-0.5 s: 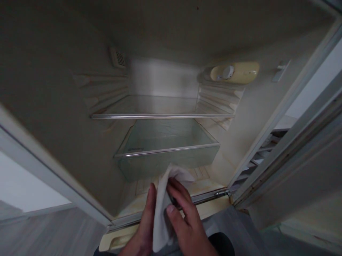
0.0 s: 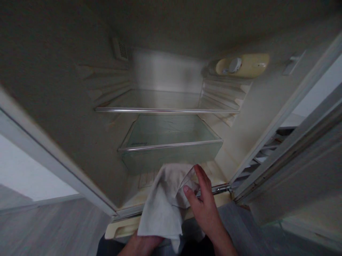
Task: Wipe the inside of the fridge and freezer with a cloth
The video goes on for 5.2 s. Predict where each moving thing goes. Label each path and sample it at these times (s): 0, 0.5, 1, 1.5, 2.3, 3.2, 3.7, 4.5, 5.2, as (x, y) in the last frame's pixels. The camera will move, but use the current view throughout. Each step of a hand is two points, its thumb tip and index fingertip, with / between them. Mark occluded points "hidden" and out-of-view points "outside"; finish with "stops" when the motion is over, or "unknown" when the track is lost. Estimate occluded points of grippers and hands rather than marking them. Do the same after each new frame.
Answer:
white cleaning cloth: (165, 201) (172, 198) (183, 211) (186, 223) (158, 211) (174, 214) (185, 217) (184, 215) (196, 240)
right hand: (187, 188)/(195, 167) (202, 177)/(198, 176) (182, 179)/(191, 188) unknown

